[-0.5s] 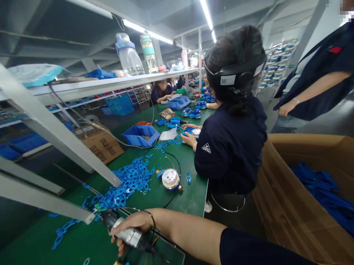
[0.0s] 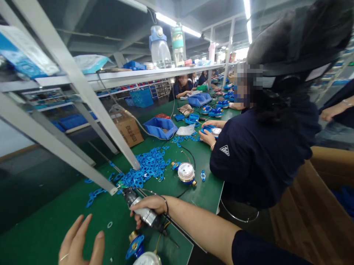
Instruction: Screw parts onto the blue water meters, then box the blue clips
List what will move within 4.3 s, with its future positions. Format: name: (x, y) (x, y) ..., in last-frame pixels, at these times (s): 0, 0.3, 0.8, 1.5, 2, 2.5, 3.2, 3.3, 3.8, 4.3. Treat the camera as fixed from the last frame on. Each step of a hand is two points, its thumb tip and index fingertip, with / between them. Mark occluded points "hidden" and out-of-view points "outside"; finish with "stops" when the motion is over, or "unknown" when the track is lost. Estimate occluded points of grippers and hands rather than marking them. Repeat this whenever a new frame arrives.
black and silver electric screwdriver: (145, 211) (143, 196) (149, 152) (148, 154) (164, 169) (161, 224) (159, 220) (159, 220) (158, 222) (160, 217)
left hand: (105, 229)/(95, 208) (103, 249)/(104, 236) (102, 254)/(108, 242) (103, 254)/(111, 243) (102, 255)/(107, 243) (150, 184)/(154, 172) (152, 152)/(154, 152) (155, 154)/(157, 153) (158, 162)/(159, 161) (124, 218)/(128, 211)
right hand: (131, 206)/(134, 214) (136, 195)/(134, 195) (138, 157)/(144, 150) (137, 159)/(143, 152) (152, 175)/(157, 167) (153, 217)/(147, 207) (152, 216)/(148, 209) (153, 215)/(148, 209) (153, 214)/(148, 207) (153, 211)/(148, 201)

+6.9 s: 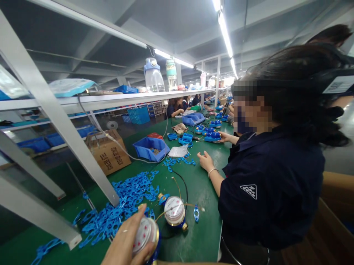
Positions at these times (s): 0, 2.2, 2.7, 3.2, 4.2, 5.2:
black and silver electric screwdriver: hidden outside outside (141, 251) (141, 248) (144, 244)
blue water meter with white dial: (143, 237) (179, 185) stops
right hand: (181, 177)/(180, 169) outside outside/(117, 251) (129, 252)/(132, 226) (129, 247)/(134, 219) (130, 247)/(134, 225)

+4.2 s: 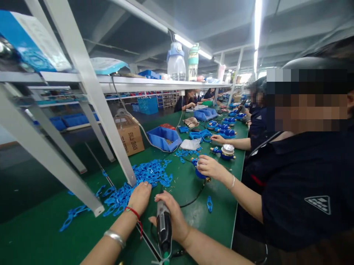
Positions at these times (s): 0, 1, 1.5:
left hand: (147, 191)/(151, 192) outside outside

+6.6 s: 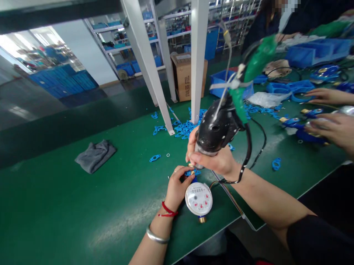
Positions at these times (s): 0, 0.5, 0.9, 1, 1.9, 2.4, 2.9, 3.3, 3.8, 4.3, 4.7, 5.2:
black and silver electric screwdriver: (215, 132) (209, 136) (206, 139) (204, 141) (256, 94) (287, 92) (236, 123) (223, 131) (223, 133) (221, 142) (212, 138) (210, 145)

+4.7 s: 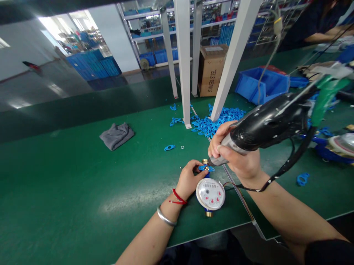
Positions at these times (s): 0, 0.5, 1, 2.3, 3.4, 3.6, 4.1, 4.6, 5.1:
black and silver electric screwdriver: (254, 131) (252, 138) (256, 127) (199, 113) (217, 121) (220, 121) (203, 120) (189, 138) (197, 136)
blue plastic clip: (206, 169) (206, 169) (206, 169) (205, 168) (205, 169) (205, 170) (203, 169) (205, 172) (205, 177)
left hand: (207, 172)/(204, 168) (207, 172)/(205, 168) (207, 172)/(204, 168) (207, 172)/(204, 168) (207, 172)/(204, 168) (207, 172)/(204, 169) (206, 172)/(204, 169) (201, 169)/(203, 169) (194, 163)/(197, 161)
right hand: (217, 149)/(219, 133) (212, 157)/(216, 139) (220, 146)/(221, 132) (181, 134)/(182, 130) (192, 147)/(190, 135) (192, 148)/(190, 134) (185, 133)/(192, 129) (186, 146)/(187, 136) (200, 204)/(203, 180)

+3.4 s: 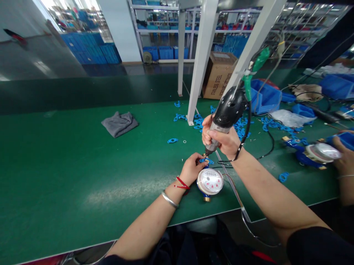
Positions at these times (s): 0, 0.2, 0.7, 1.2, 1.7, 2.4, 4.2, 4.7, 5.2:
black and silver electric screwdriver: (226, 118) (228, 118) (209, 117) (192, 133) (200, 132) stops
blue water meter with white dial: (210, 181) (210, 181) (210, 181) (210, 181) (209, 180) (312, 193) hidden hidden (306, 153)
blue plastic clip: (206, 161) (206, 162) (204, 160) (206, 163) (210, 164) (303, 174) hidden hidden hidden
small brown cardboard box: (220, 76) (220, 76) (220, 76) (220, 76) (220, 76) (220, 76) (220, 73) (226, 72) (234, 72)
left hand: (208, 163)/(205, 161) (208, 164)/(205, 161) (207, 164)/(205, 161) (203, 161)/(204, 161) (197, 155)/(199, 154) (200, 156)/(198, 155) unknown
right hand: (209, 134)/(205, 125) (208, 135)/(205, 125) (195, 126)/(200, 123) (191, 139)/(192, 130) (203, 187)/(208, 167) (312, 186)/(309, 173) (216, 74)/(212, 64) unknown

